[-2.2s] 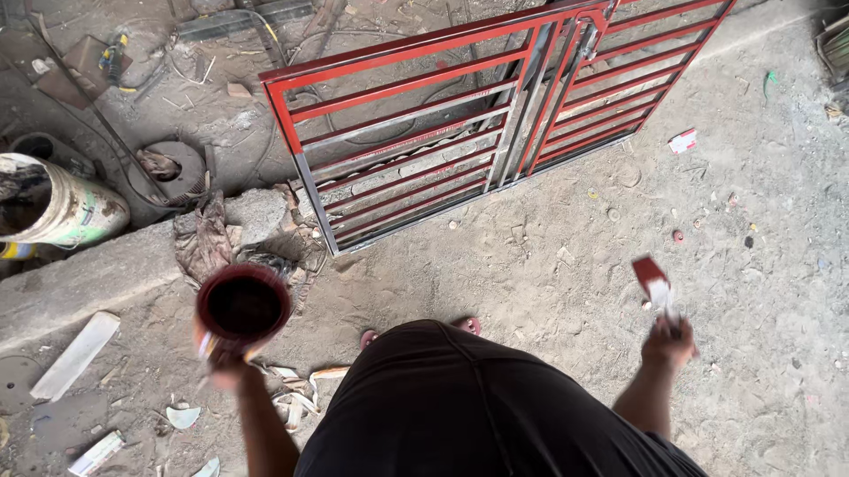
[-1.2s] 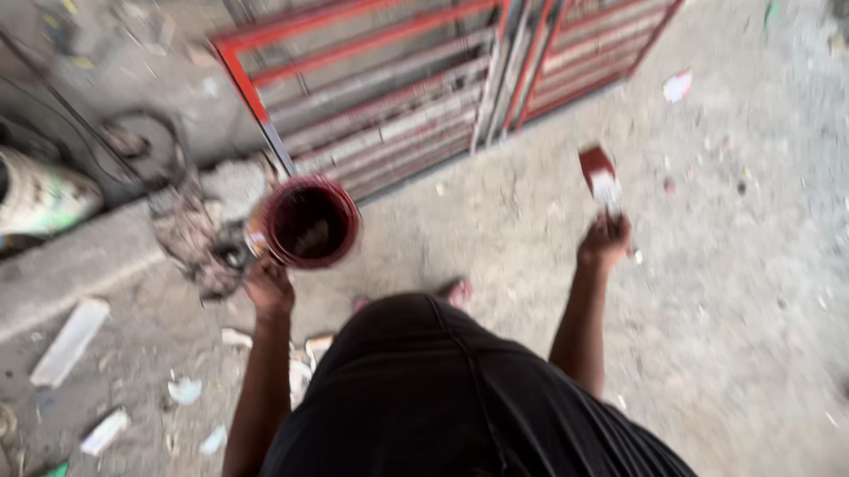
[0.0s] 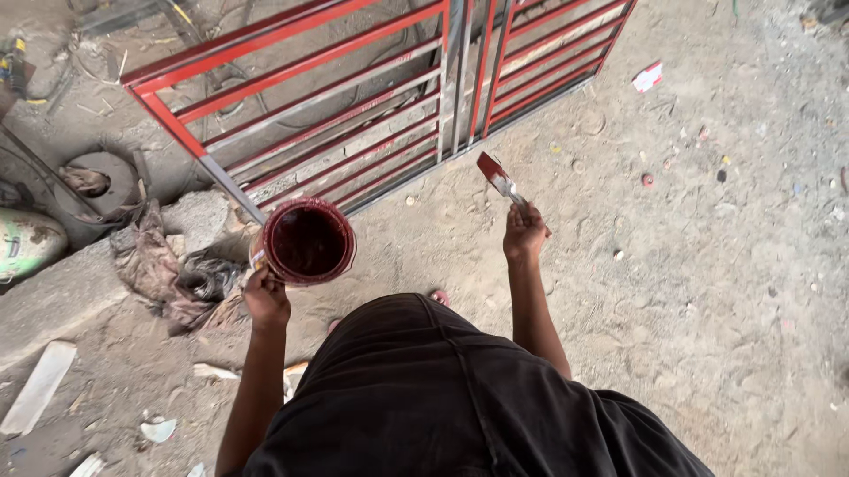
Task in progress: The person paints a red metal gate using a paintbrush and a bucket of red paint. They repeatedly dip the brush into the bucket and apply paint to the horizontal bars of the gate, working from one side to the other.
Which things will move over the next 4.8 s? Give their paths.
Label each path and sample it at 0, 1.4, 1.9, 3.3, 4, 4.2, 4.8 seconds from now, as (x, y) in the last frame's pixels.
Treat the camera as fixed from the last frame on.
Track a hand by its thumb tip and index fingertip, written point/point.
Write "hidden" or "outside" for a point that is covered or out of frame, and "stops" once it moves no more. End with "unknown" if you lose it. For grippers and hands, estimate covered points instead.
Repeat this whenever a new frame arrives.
red paint can: (306, 244) (284, 300) (303, 297) (305, 289) (302, 301) (300, 305) (292, 313)
paintbrush: (503, 183) (511, 168) (521, 195) (512, 143) (509, 144) (501, 139) (499, 150)
left hand: (261, 264)/(260, 277) (244, 320)/(247, 325) (266, 309)/(273, 305) (263, 308)/(267, 307) (264, 323)/(268, 323) (263, 329)/(267, 328) (254, 337)/(257, 338)
right hand: (536, 204)/(528, 197) (548, 179)/(539, 170) (551, 210)/(547, 203) (538, 159)/(533, 154) (538, 160)/(533, 151) (534, 155)/(528, 150) (529, 161)/(523, 163)

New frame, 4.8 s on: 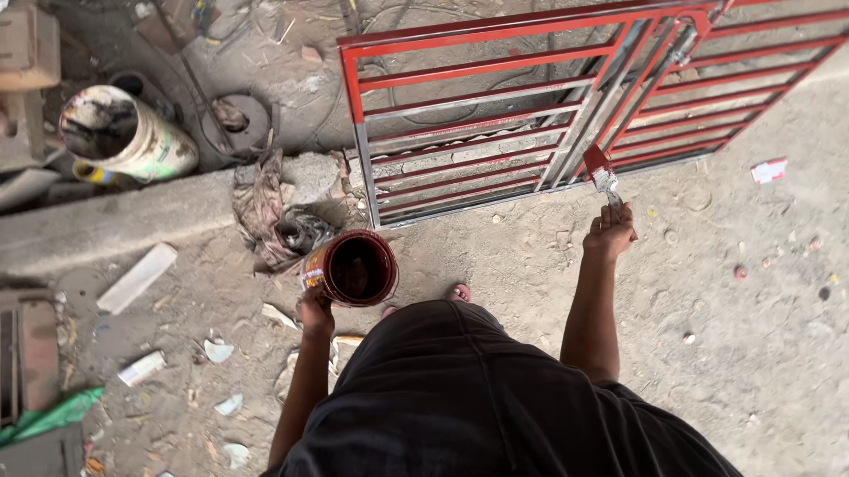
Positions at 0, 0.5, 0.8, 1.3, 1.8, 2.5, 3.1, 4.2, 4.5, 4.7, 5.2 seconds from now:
red paint can: (353, 269) (359, 259) (368, 258) (387, 260) (390, 232) (364, 233) (332, 280) (324, 174) (319, 192) (308, 193) (320, 226)
paintbrush: (604, 178) (622, 200) (637, 210) (647, 204) (648, 200) (629, 135) (530, 168) (509, 114) (521, 136) (535, 151) (509, 195)
left hand: (315, 279)/(317, 281) (322, 265)/(323, 268) (330, 262)/(328, 269) (349, 261)/(347, 269) (353, 233)/(353, 238) (331, 264)/(330, 274) (302, 319)/(305, 330) (298, 186)/(304, 183) (285, 202)/(286, 210) (277, 202)/(278, 207) (284, 249)/(283, 262)
right hand: (633, 199)/(625, 198) (651, 227)/(646, 221) (663, 240)/(659, 233) (676, 238)/(670, 229) (674, 230)/(668, 223) (660, 168)/(651, 156) (560, 188)/(550, 183) (547, 147)/(539, 139) (554, 176)/(546, 165) (564, 187)/(558, 178) (533, 223)/(532, 214)

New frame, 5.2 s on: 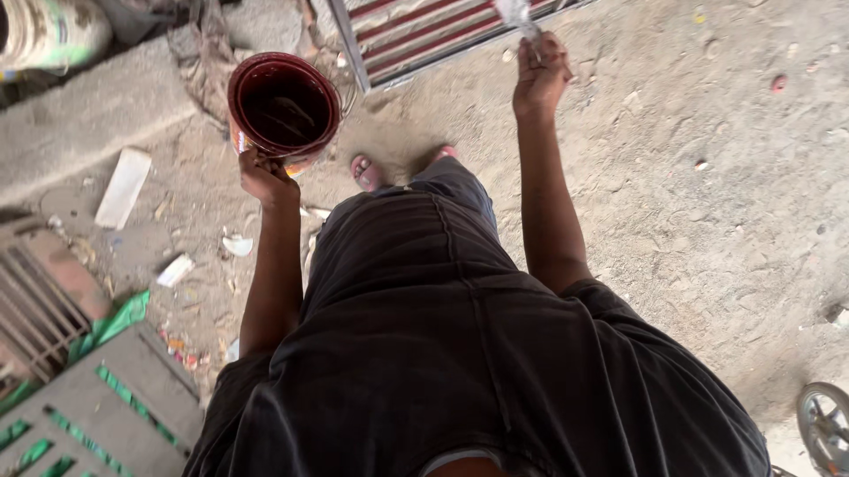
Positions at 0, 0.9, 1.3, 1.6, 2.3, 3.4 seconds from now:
red paint can: (283, 111) (302, 144) (298, 139) (299, 139) (297, 128) (301, 127)
paintbrush: (517, 15) (385, 12) (410, 6) (413, 0) outside hidden
left hand: (251, 151)/(256, 167) (264, 169)/(257, 181) (259, 159)/(255, 168) (255, 163)/(254, 168) (254, 145)/(265, 151) (256, 148)/(268, 145)
right hand: (551, 53)/(549, 39) (412, 21)/(411, 16) (433, 13)/(426, 10) (435, 17)/(431, 9) outside outside

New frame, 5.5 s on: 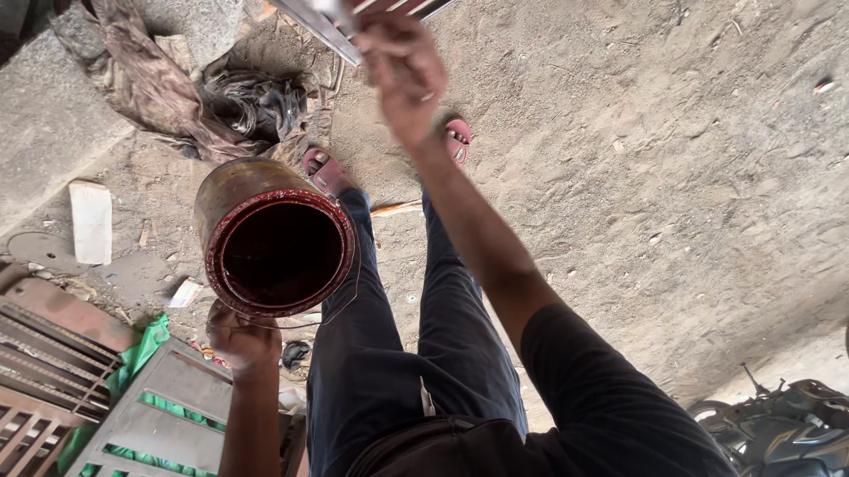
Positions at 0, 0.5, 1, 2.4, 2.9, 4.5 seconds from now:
red paint can: (276, 241) (279, 246) (275, 254) (331, 300) (311, 311) (244, 263)
paintbrush: (338, 13) hidden hidden (445, 400) (488, 421) outside
left hand: (226, 306)/(239, 294) (230, 302)/(243, 298) (229, 320)/(240, 312) (275, 327)/(277, 340) (255, 339)/(260, 352) (182, 335)/(192, 356)

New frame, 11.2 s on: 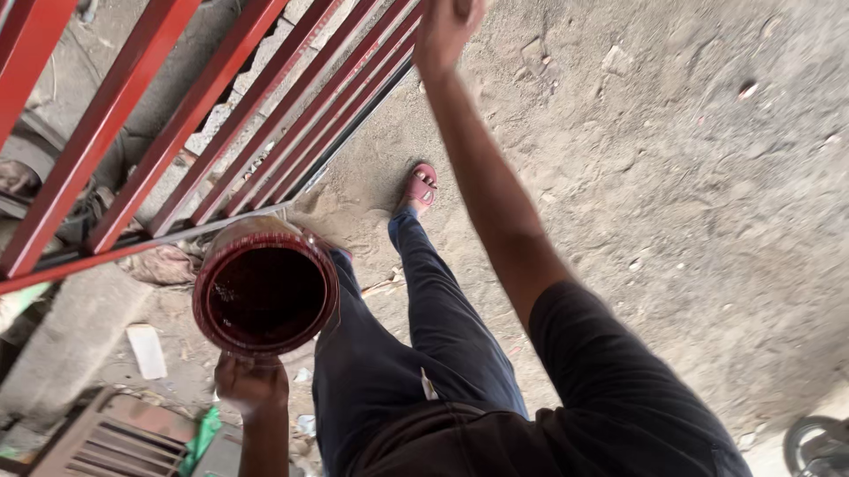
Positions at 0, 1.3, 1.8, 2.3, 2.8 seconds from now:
red paint can: (265, 288) (330, 321) (288, 359) (286, 395) (284, 410)
paintbrush: hidden (347, 286) (342, 388) (354, 433) (313, 405)
left hand: (227, 349)/(240, 351) (305, 347)/(306, 355) (272, 393)/(277, 404) (272, 420)/(283, 426) (276, 433)/(291, 436)

